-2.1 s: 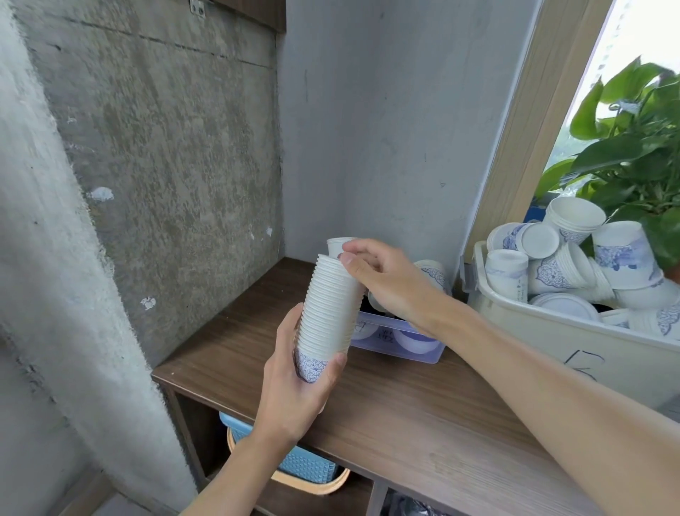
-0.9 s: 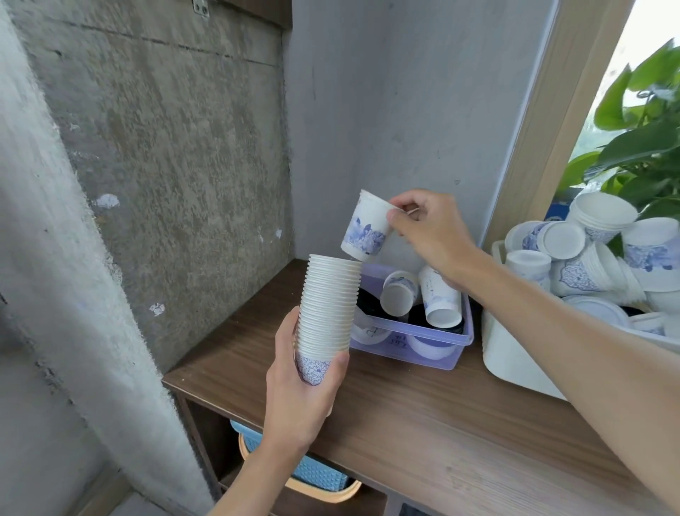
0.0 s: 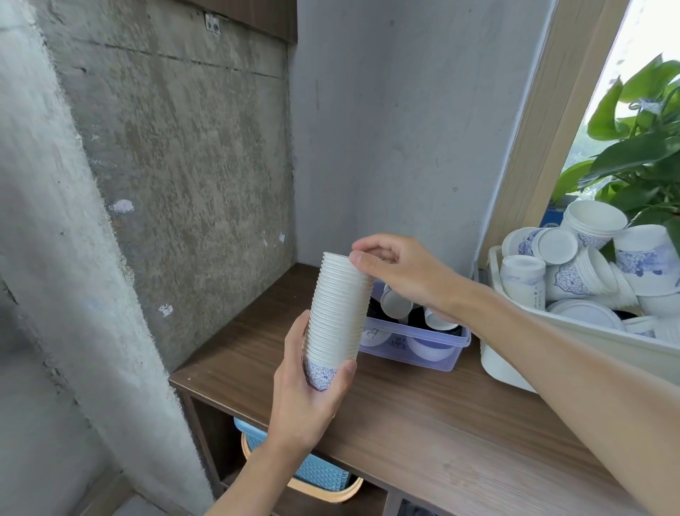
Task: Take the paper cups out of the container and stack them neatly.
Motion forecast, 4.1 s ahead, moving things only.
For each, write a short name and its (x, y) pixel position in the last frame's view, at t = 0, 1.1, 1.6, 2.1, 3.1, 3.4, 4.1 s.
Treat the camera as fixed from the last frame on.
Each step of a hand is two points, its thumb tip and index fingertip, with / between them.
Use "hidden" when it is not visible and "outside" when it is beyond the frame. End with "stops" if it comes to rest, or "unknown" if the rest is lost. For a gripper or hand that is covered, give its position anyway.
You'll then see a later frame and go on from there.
tall stack of paper cups: (337, 320) (339, 319) (339, 319) (344, 321) (330, 310) (317, 306) (320, 306)
paper cup with blue flowers: (396, 302) (394, 285) (401, 245) (370, 229) (342, 244) hidden hidden
bunch of black and white lids: (375, 325) (375, 325) (375, 325) (375, 325) (375, 325) (375, 325) (366, 314)
left hand: (356, 362)/(315, 310) (357, 363)/(317, 311) (359, 360)/(318, 310) (360, 368)/(323, 313) (351, 356)/(302, 307) (341, 353)/(298, 308) (344, 352)/(301, 310)
right hand: (350, 254)/(347, 249) (378, 285)/(392, 251) (410, 224)/(401, 211) (385, 211)/(374, 198) (357, 231)/(348, 239) (356, 297)/(359, 284) (351, 310)/(357, 296)

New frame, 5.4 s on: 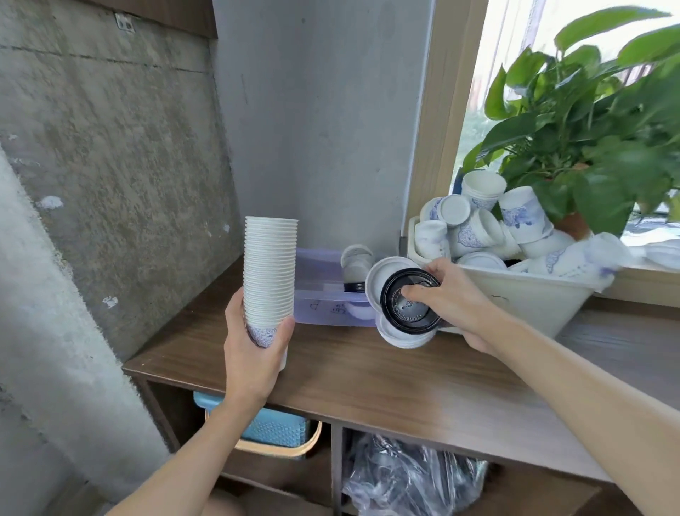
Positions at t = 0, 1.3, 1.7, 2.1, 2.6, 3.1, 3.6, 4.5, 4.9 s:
tall stack of paper cups: (269, 285) (307, 209) (308, 210) (306, 234) (302, 238) (300, 238) (301, 239) (302, 241) (300, 234)
paper cup with blue lace pattern: (357, 266) (357, 266) (357, 266) (357, 266) (357, 266) (354, 263) (333, 209) (294, 157) (290, 173)
bunch of black and white lids: (404, 302) (425, 341) stops
left hand: (293, 320)/(251, 286) (323, 252)/(288, 216) (307, 236)/(299, 204) (303, 254)/(296, 223) (310, 229)/(285, 179) (308, 227)/(291, 188) (309, 229)/(291, 188) (311, 212)/(274, 171) (308, 196)/(284, 165)
right hand: (399, 289)/(409, 276) (309, 226)/(324, 197) (305, 218)/(321, 188) (303, 238)/(317, 216) (335, 240)/(339, 222) (352, 246)/(348, 234) (346, 204)/(342, 207) (309, 164)/(304, 163) (304, 171)/(305, 166)

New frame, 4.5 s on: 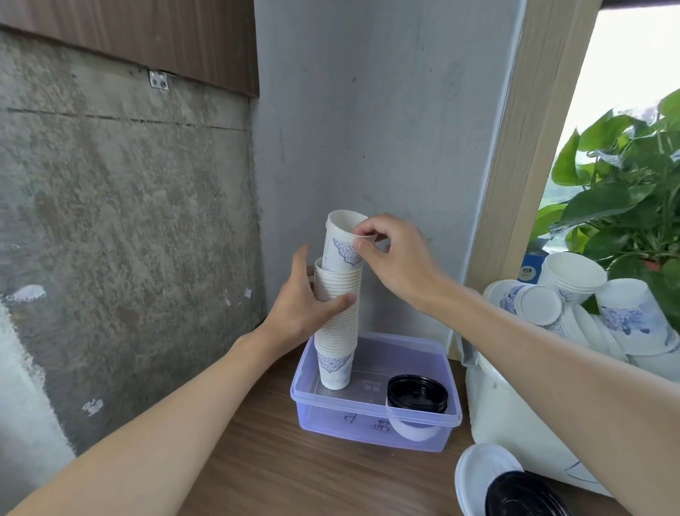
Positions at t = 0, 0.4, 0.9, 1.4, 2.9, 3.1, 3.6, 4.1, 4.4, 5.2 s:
paper cup with blue lace pattern: (344, 243) (335, 257) hidden hidden hidden hidden hidden hidden hidden hidden
white paper cup: (539, 304) (539, 304) (539, 304) (539, 304) (540, 304) (549, 301) (647, 339) hidden hidden hidden
stack of lace-pattern paper cups: (572, 278) (572, 278) (572, 278) (572, 278) (569, 272) (602, 253) (657, 311) (556, 312) (558, 314) (576, 348)
paper cup with blue flowers: (631, 314) (631, 314) (631, 314) (631, 314) (631, 314) (631, 314) (631, 314) (621, 308) (609, 302) (552, 267)
left hand: (353, 296)/(311, 241) (351, 276)/(323, 235) (336, 256)/(327, 245) (326, 287)/(307, 267) (581, 322)/(543, 274) (605, 305)/(561, 246) outside/(642, 256) (595, 332)/(542, 267) (592, 335)/(543, 270) (613, 376)/(580, 300)
right hand: (357, 241)/(350, 239) (348, 247)/(349, 238) (355, 253)/(355, 247) (385, 293)/(386, 267) (564, 272)/(574, 273) (593, 246)/(607, 258) outside (624, 313)/(647, 258) (615, 316)/(639, 265) (603, 295)/(623, 279)

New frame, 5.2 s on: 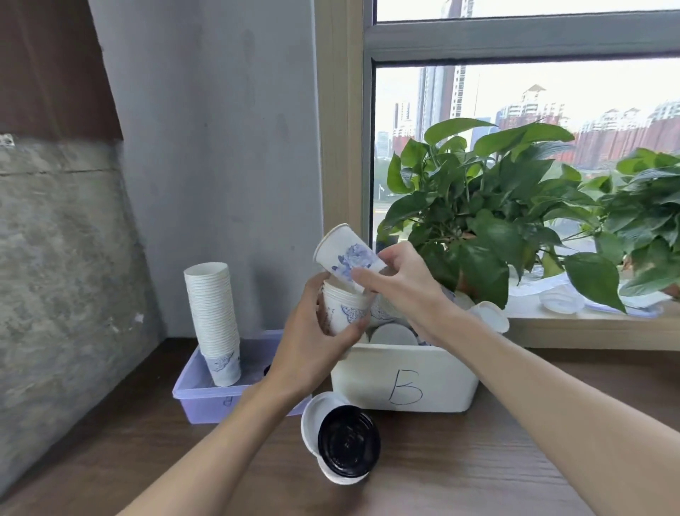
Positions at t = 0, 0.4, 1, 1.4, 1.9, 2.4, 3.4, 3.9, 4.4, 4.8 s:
stack of lace-pattern paper cups: (346, 309) (336, 312) (305, 315) (302, 320) (304, 317) (307, 313) (315, 326) (327, 325) (313, 321) (309, 321)
paper cup with blue flowers: (348, 257) (347, 274) hidden hidden hidden hidden hidden hidden hidden hidden
short stack of blue-flower paper cups: hidden hidden (351, 285) (350, 285) (351, 285) (354, 272) (351, 293) (345, 275) (325, 300) hidden
left hand: (364, 322)/(343, 277) (350, 326)/(332, 272) (321, 327)/(299, 284) (317, 332)/(296, 289) (318, 328)/(297, 285) (322, 325)/(301, 283) (328, 343)/(324, 274) (342, 343)/(317, 263) (333, 335)/(310, 277) (327, 334)/(304, 284)
right hand: (353, 271)/(373, 259) (332, 278)/(359, 218) (345, 293)/(353, 268) (342, 283)/(361, 262) (353, 285)/(375, 273) (358, 279)/(379, 272) (352, 323)/(362, 240) (338, 301)/(368, 248) (326, 306)/(330, 284) (373, 301)/(388, 278)

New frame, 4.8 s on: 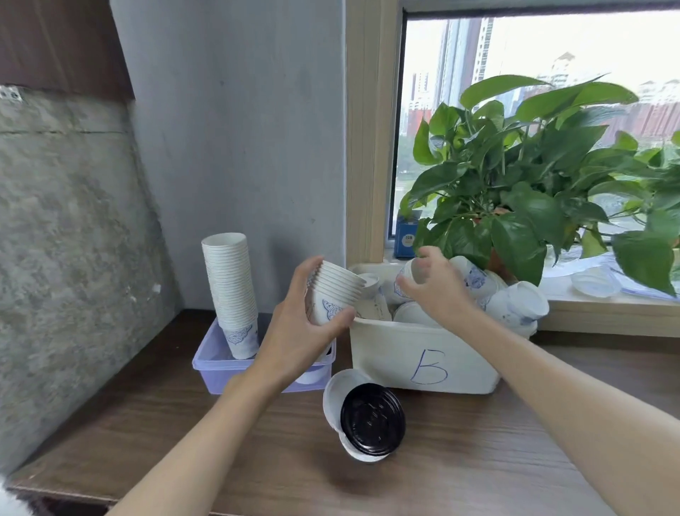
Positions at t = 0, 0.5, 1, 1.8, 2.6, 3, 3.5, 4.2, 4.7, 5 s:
stack of lace-pattern paper cups: (334, 296) (343, 299) (347, 299) (343, 300) (325, 301) (336, 299) (352, 298) (363, 310) stops
short stack of lace-pattern paper cups: (409, 281) (412, 270) (399, 239) (354, 272) hidden hidden hidden hidden hidden hidden
short stack of lace-pattern paper cups: (371, 298) (371, 298) (371, 298) hidden (379, 291) (386, 264) (390, 250) (381, 246) (385, 244) (390, 261)
left hand: (353, 310)/(329, 257) (361, 315)/(339, 262) (365, 319)/(345, 261) (363, 326)/(340, 249) (343, 324)/(319, 263) (356, 319)/(330, 258) (369, 321)/(347, 258) (373, 339)/(359, 252) (377, 336)/(362, 250) (378, 335)/(355, 245)
right hand: (399, 278)/(415, 253) (416, 281)/(414, 286) (414, 226)/(414, 217) (357, 264)/(356, 249) (362, 286)/(376, 255) (390, 268)/(411, 262) (390, 275)/(420, 235) (375, 279)/(417, 207) (382, 260)/(412, 203) (382, 270)/(404, 236)

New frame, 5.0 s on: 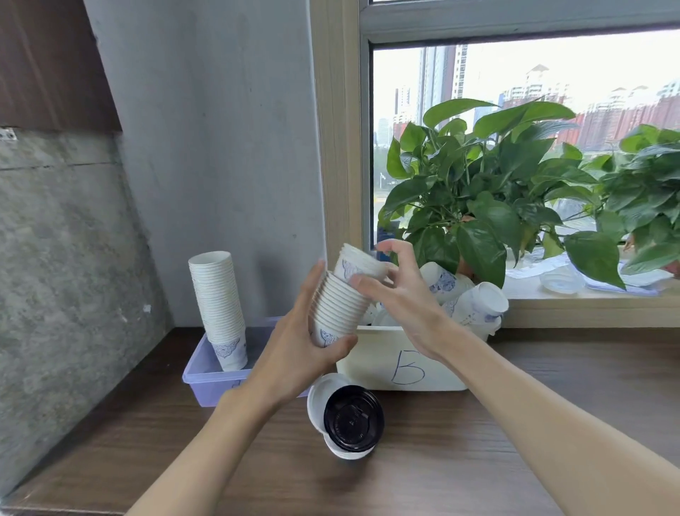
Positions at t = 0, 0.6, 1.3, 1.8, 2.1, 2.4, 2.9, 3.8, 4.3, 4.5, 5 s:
stack of lace-pattern paper cups: (338, 312) (335, 316) (313, 310) (312, 310) (313, 307) (303, 300) (308, 306) (382, 324) stops
short stack of lace-pattern paper cups: (359, 269) (348, 289) hidden hidden hidden hidden hidden hidden hidden hidden hidden
paper cup with blue flowers: hidden hidden (355, 303) (354, 306) (348, 250) (337, 241) (333, 267) hidden hidden hidden hidden
short stack of lace-pattern paper cups: (479, 305) (479, 305) (479, 305) (479, 305) (479, 305) (479, 305) (479, 305) (479, 305) (449, 297) (442, 299) (449, 267)
left hand: (352, 337)/(325, 257) (349, 347)/(331, 271) (329, 337)/(306, 274) (329, 336)/(306, 273) (330, 334)/(308, 269) (321, 326)/(301, 256) (315, 339)/(307, 258) (406, 339)/(379, 260) (404, 339)/(378, 265) (403, 338)/(375, 264) (405, 333)/(376, 260)
right hand: (351, 278)/(371, 246) (337, 292)/(348, 265) (348, 307)/(346, 282) (353, 297)/(358, 295) (359, 265)/(367, 267) (357, 255)/(364, 262) (347, 269)/(346, 271) (452, 282)/(463, 260) (445, 299)/(462, 281) (436, 309)/(463, 291) (438, 283)/(468, 234)

